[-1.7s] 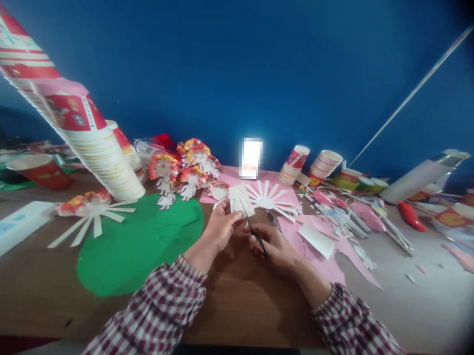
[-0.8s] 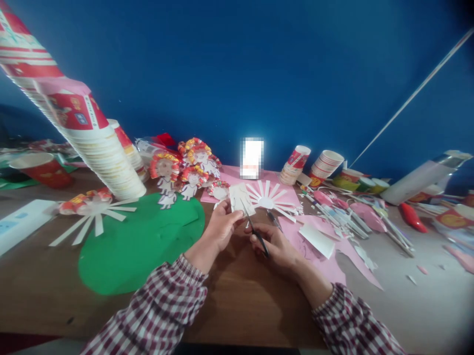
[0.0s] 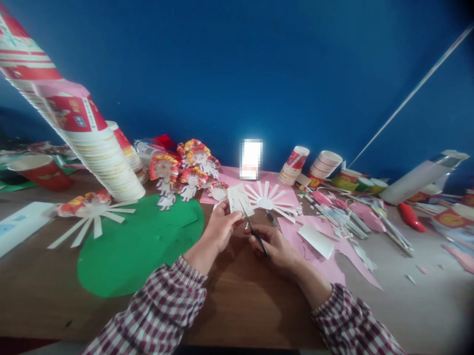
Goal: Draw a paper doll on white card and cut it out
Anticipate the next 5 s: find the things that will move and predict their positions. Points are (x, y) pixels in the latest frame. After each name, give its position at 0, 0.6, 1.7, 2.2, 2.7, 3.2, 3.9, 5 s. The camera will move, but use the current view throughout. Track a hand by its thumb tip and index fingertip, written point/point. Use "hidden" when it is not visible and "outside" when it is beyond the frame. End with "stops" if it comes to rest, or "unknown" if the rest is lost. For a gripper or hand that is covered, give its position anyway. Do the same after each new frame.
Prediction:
left hand: (246, 213)/(240, 201) (246, 214)/(240, 202) (246, 213)/(239, 201) (247, 213)/(241, 203) (249, 215)/(243, 204) (249, 214)/(243, 206) (245, 212)/(239, 207) (247, 214)/(244, 209)

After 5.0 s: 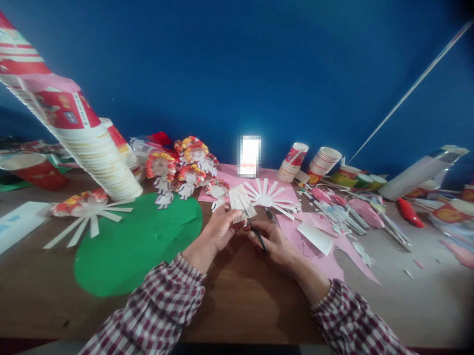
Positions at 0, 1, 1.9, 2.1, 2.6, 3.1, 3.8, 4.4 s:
white card with doll drawing: (241, 201) (232, 201) (243, 209) (247, 211) (249, 214) (248, 214) (251, 216) (251, 216)
black-handled scissors: (252, 227) (252, 228) (274, 209) (276, 209) (274, 210) stops
left hand: (246, 211)/(243, 207) (236, 203)/(235, 201) (248, 211)/(246, 205) (252, 214)/(249, 209) (253, 214)/(255, 209) stops
right hand: (248, 234)/(242, 234) (251, 234)/(243, 232) (262, 221)/(264, 209) (265, 218)/(266, 209) (267, 219)/(265, 210) (265, 220)/(264, 211) (271, 223)/(265, 212) (269, 226)/(265, 215)

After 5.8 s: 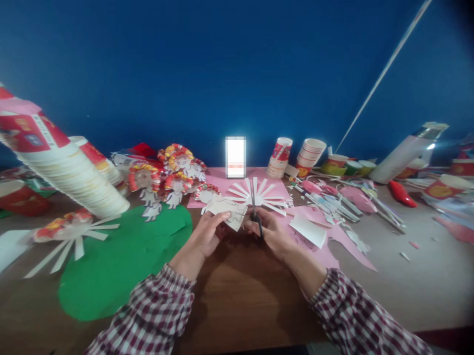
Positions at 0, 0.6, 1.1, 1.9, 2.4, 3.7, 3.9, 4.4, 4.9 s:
white card with doll drawing: (230, 211) (212, 200) (212, 200) (224, 204) (228, 206) stops
black-handled scissors: (255, 213) (243, 233) (243, 235) (243, 233) stops
left hand: (232, 212)/(233, 207) (217, 202)/(211, 196) (216, 200)/(213, 196) (224, 206)/(221, 202) (230, 208)/(226, 202) (231, 209)/(227, 204) (231, 209)/(226, 204) (231, 209)/(228, 205) (230, 210)/(228, 208)
right hand: (245, 224)/(247, 216) (238, 247)/(236, 242) (238, 247)/(236, 243) (237, 244)/(235, 238) (238, 239)/(235, 235) (239, 240)/(238, 240) stops

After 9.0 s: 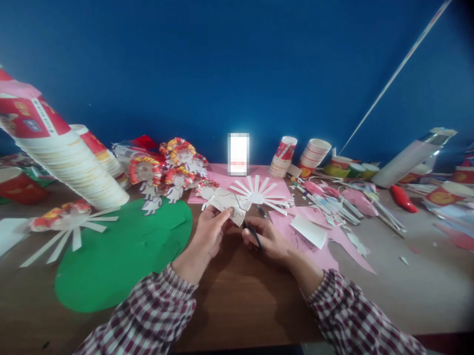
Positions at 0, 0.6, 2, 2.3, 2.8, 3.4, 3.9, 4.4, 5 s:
white card with doll drawing: (231, 205) (230, 206) (229, 209) (229, 209) (231, 210) (231, 211) (231, 210) (219, 196) (238, 210)
black-handled scissors: (247, 225) (246, 225) (244, 222) (244, 222) (246, 223) (246, 223) (246, 222) (248, 232) (268, 205)
left hand: (236, 207)/(230, 202) (238, 208)/(231, 205) (239, 210)/(234, 208) (238, 210)/(233, 207) (240, 212)/(237, 209) (240, 213)/(237, 210) (240, 212)/(236, 210) (219, 198)/(216, 200) (241, 210)/(239, 204)
right hand: (243, 232)/(240, 234) (241, 234)/(238, 233) (238, 232)/(233, 228) (237, 232)/(232, 228) (240, 235)/(233, 226) (237, 232)/(233, 226) (237, 231)/(233, 226) (239, 245)/(235, 225) (255, 214)/(255, 205)

